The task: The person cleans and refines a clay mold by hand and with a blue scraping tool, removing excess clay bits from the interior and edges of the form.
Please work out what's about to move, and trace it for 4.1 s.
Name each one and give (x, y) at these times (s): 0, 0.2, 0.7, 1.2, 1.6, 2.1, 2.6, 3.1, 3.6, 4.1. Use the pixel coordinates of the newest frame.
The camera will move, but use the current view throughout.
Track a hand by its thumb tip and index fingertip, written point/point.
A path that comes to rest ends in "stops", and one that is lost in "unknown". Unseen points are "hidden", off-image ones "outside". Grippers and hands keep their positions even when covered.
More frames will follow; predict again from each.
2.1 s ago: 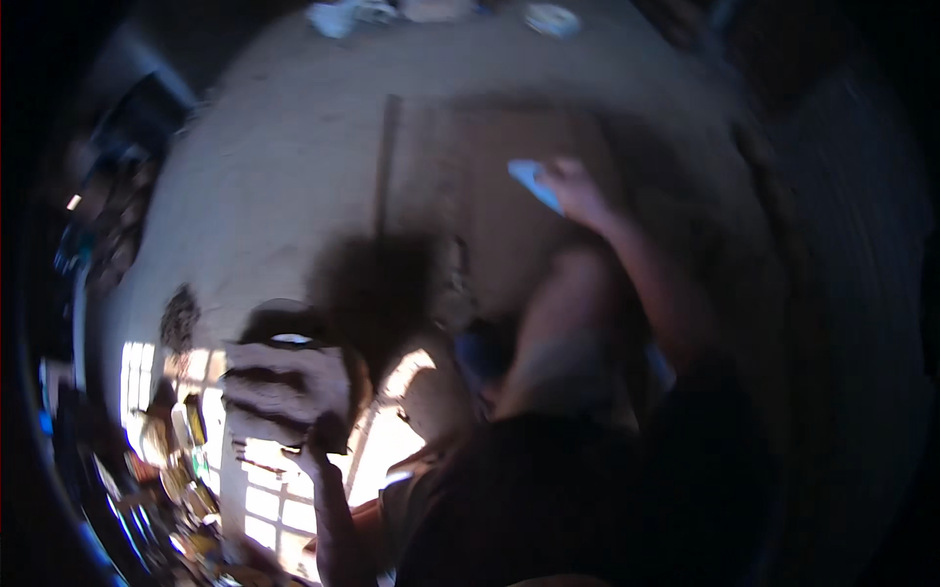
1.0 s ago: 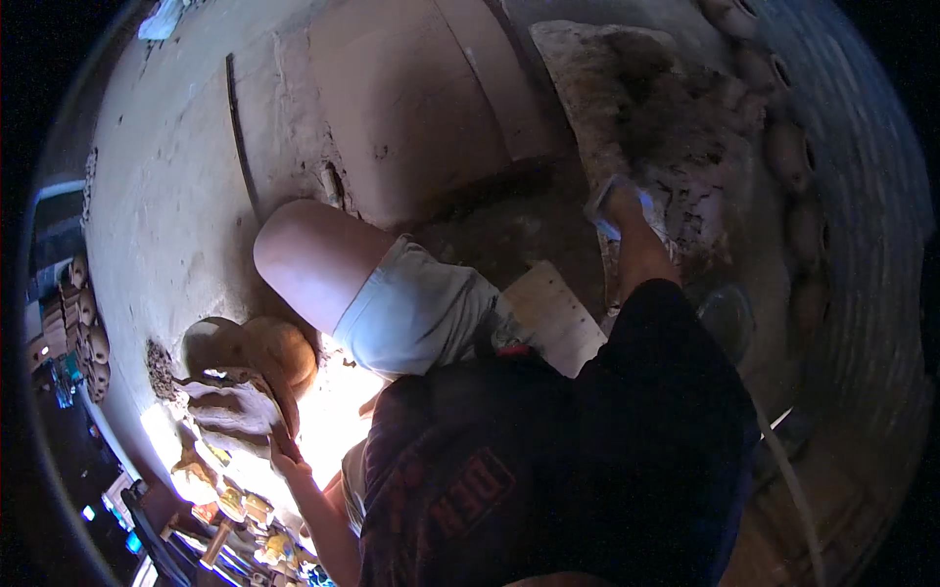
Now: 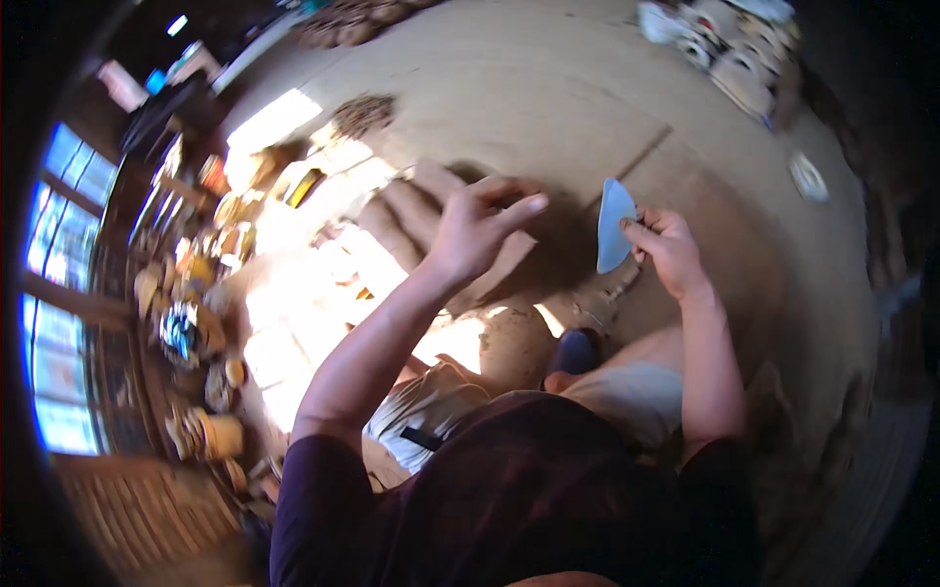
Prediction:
blue scraping tool: (614, 225) (502, 218) (424, 206) (380, 196) (400, 208) (429, 234) (450, 261) (475, 257) (430, 248) (472, 232)
wide clay offcut: (389, 235) (389, 235) (415, 258) (423, 258) (415, 259) (413, 254) (422, 258) (402, 250) (389, 193) (457, 263)
left hand: (540, 204)/(537, 200) (489, 184)/(493, 187) (367, 223)/(351, 230) (381, 220)/(371, 222) (373, 218)/(368, 220) (373, 217)/(369, 218) (376, 214)/(372, 220) (363, 200)/(352, 201) (347, 178)/(344, 164) (428, 218)/(482, 226)
right hand: (623, 225)/(618, 228) (512, 217)/(510, 220) (418, 199)/(419, 195) (379, 190)/(388, 181) (391, 209)/(400, 199) (421, 237)/(436, 230) (439, 261)/(452, 257) (475, 263)/(478, 254) (440, 260)/(444, 246) (480, 247)/(480, 236)

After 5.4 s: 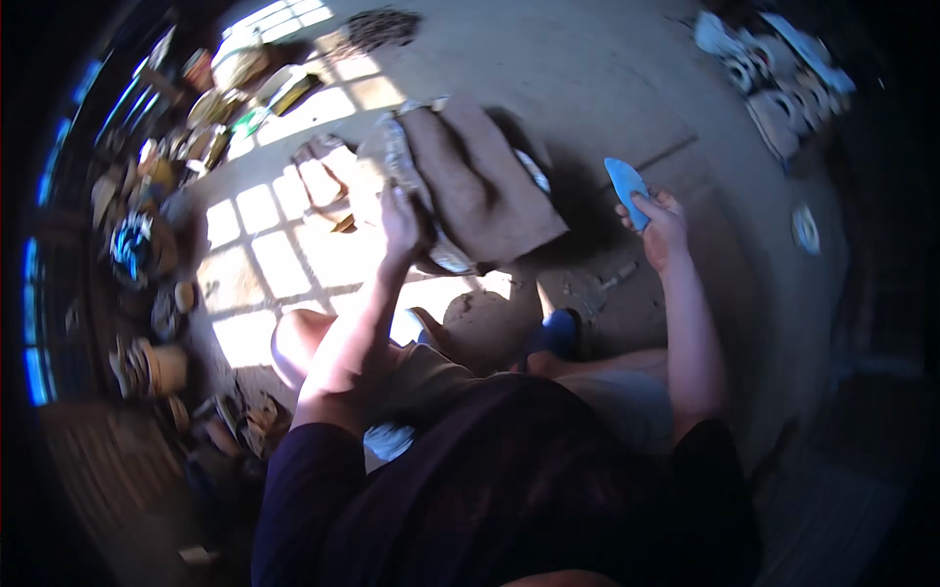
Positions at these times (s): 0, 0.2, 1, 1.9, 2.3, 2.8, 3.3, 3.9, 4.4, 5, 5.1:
blue scraping tool: (627, 191) (508, 141) (365, 133) (403, 170) (427, 199) (443, 233) (492, 261) (440, 150) (373, 241) (440, 247) (451, 249)
large clay-lined plaster mold: (467, 183) (467, 183) (440, 182) (464, 176) (462, 175) (465, 177) (446, 179) (415, 202) (418, 194) (424, 196) (427, 198)
round turntable: (455, 198) (455, 198) (455, 198) (455, 198) (455, 198) (455, 198) (438, 193) (416, 217) stops
left hand: (400, 189)/(390, 179) (394, 166)/(362, 163) (338, 146)/(343, 142) (379, 139)/(374, 131) (380, 135)/(374, 130) (387, 127)/(378, 126) (385, 111)/(379, 111) (310, 180)/(327, 180) (414, 258)/(388, 259) (415, 263)/(408, 254) (416, 264)/(408, 255)
right hand: (635, 193)/(635, 183) (509, 143)/(517, 123) (373, 131)/(363, 126) (411, 163)/(403, 165) (434, 189)/(424, 192) (452, 222)/(438, 226) (480, 251)/(457, 252) (437, 146)/(438, 139) (376, 240)/(391, 229) (411, 251)/(412, 248) (421, 256)/(420, 254)

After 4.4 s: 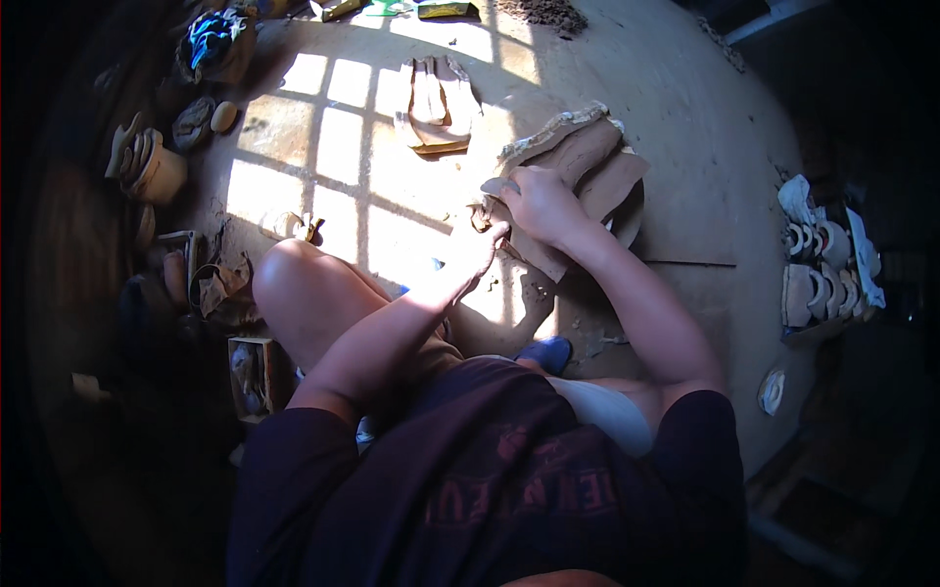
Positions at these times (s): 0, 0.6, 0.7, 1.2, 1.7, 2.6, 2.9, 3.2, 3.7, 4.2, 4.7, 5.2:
blue scraping tool: (496, 186) (548, 232) (557, 239) (594, 276) (628, 346) (726, 342) (668, 215) (590, 135) (587, 96) (587, 110) (573, 128) (563, 163)
large clay-lined plaster mold: (566, 179) (564, 184) (565, 186) (568, 185) (628, 204) (565, 174) (588, 159) stops
round turntable: (549, 191) (549, 191) (549, 191) (561, 198) (629, 213) (559, 208) (571, 186) (571, 171) (569, 169) (563, 173) stops
left hand: (509, 224)/(476, 209) (501, 228)/(495, 216) (501, 229)/(495, 217) (503, 236)/(500, 228) (611, 337)/(626, 284) (447, 110)/(435, 121) (507, 176)/(483, 170) (577, 248)/(543, 202) (541, 234)/(528, 194) (536, 216)/(530, 180) (532, 210)/(525, 177) (536, 206)/(529, 174)
right hand: (503, 188)/(515, 188) (518, 217)/(516, 214) (525, 227)/(521, 225) (615, 282)/(616, 279) (643, 343)/(638, 324) (730, 341)/(725, 335) (680, 217)/(672, 211) (594, 132)/(587, 132) (592, 96)/(584, 98) (585, 103)/(581, 108) (567, 121)/(565, 126) (556, 156)/(555, 162)

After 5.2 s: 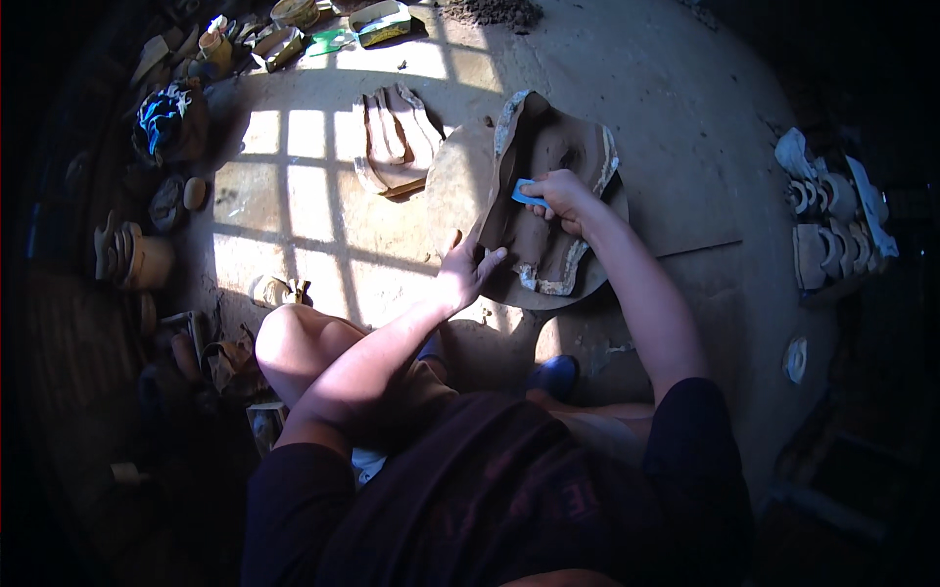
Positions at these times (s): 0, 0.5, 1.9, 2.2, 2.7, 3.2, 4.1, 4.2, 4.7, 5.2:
blue scraping tool: (529, 194) (520, 215) hidden hidden (549, 196) (536, 212) (527, 216) (530, 226) (517, 297) (528, 242)
long clay strip, folded into a wad: (507, 191) (503, 192) (505, 167) (506, 156) (459, 239) (478, 235) (486, 276) (484, 277) (486, 272) (478, 266)
left hand: (504, 254)/(492, 217) (504, 254)/(492, 222) (493, 180)/(475, 137) (432, 168)/(501, 184) (466, 219)/(473, 222) (497, 247)/(486, 226) (495, 263)/(517, 272) (495, 266)/(516, 274) (505, 265)/(512, 267) (490, 260)/(501, 265)
right hand: (520, 188)/(520, 194) (514, 211)/(514, 212) (498, 175)/(501, 159) (544, 134)/(550, 122) (548, 197)/(548, 193) (536, 205)/(540, 200) (527, 214)/(533, 204) (527, 223)/(533, 215) (515, 299)/(519, 292) (533, 241)/(543, 220)

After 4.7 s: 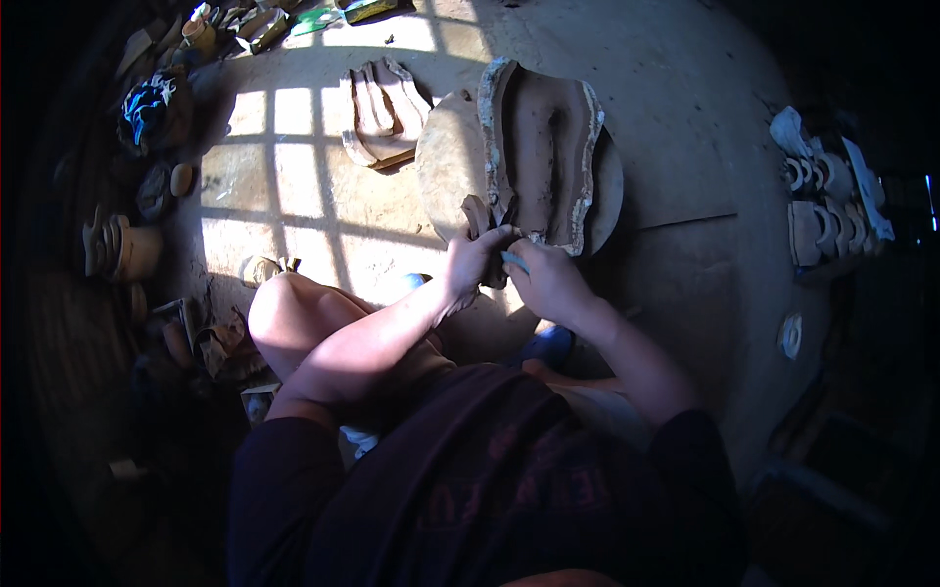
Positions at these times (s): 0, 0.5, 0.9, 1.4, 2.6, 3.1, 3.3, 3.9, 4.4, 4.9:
blue scraping tool: (514, 261) (525, 205) (491, 254) (584, 140) (570, 158) (567, 182) (567, 191) (581, 214) (618, 222) (616, 182)
large clay-lined plaster mold: (539, 157) (539, 157) (539, 157) (542, 158) (544, 163) (545, 165) (545, 164) (532, 155) (523, 150) (514, 169)
long clay strip, folded into a wad: (482, 235) (473, 230) (461, 245) (473, 205) (456, 191) (461, 196) (465, 199) (486, 225) (417, 166) (391, 159)
left hand: (502, 229)/(509, 232) (485, 225)/(497, 230) (473, 229)/(488, 234) (494, 218)/(486, 201) (466, 201)/(467, 187) (471, 205)/(470, 192) (478, 208)/(478, 195) (509, 227)/(503, 214) (441, 162)/(434, 155) (409, 163)/(407, 164)
right hand: (513, 263)/(517, 257) (530, 204)/(540, 183) (488, 259)/(497, 248) (588, 135)/(585, 137) (564, 150)/(565, 152) (560, 177)/(562, 182) (562, 184)/(562, 187) (574, 209)/(577, 202) (623, 220)/(620, 224) (616, 176)/(613, 180)

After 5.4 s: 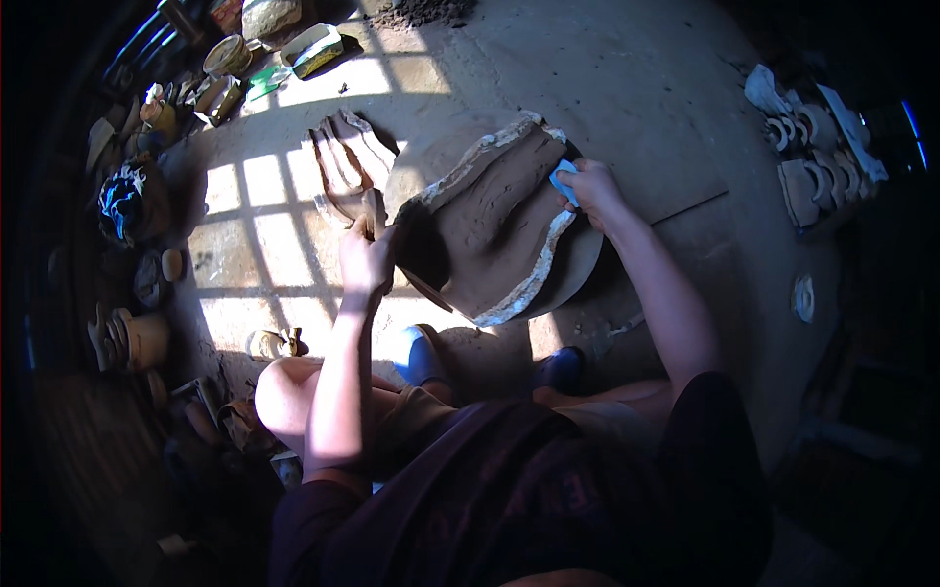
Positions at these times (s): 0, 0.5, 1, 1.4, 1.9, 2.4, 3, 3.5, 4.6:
blue scraping tool: (564, 181) (537, 201) (542, 227) (578, 190) (498, 126) (623, 191) (478, 118) (482, 132) (508, 229)
large clay-lined plaster mold: (488, 217) (502, 217) (508, 216) stops
long clay strip, folded into a wad: (374, 223) (415, 242) (437, 263) (452, 274) (466, 276) (434, 258) (450, 257) (448, 251) (432, 234)
left hand: (389, 227)/(388, 224) (422, 265)/(414, 249) (435, 284)/(432, 276) (447, 295)/(439, 278) (458, 294)/(456, 279) (440, 239)/(458, 229) (469, 249)/(455, 238) (460, 250)/(446, 231) (451, 236)/(434, 215)
right hand: (560, 173)/(559, 176) (534, 199)/(535, 198) (532, 223)/(535, 224) (572, 188)/(577, 188) (496, 143)/(511, 128) (594, 196)/(595, 160) (494, 120)/(485, 106) (491, 133)/(479, 123) (526, 222)/(504, 214)

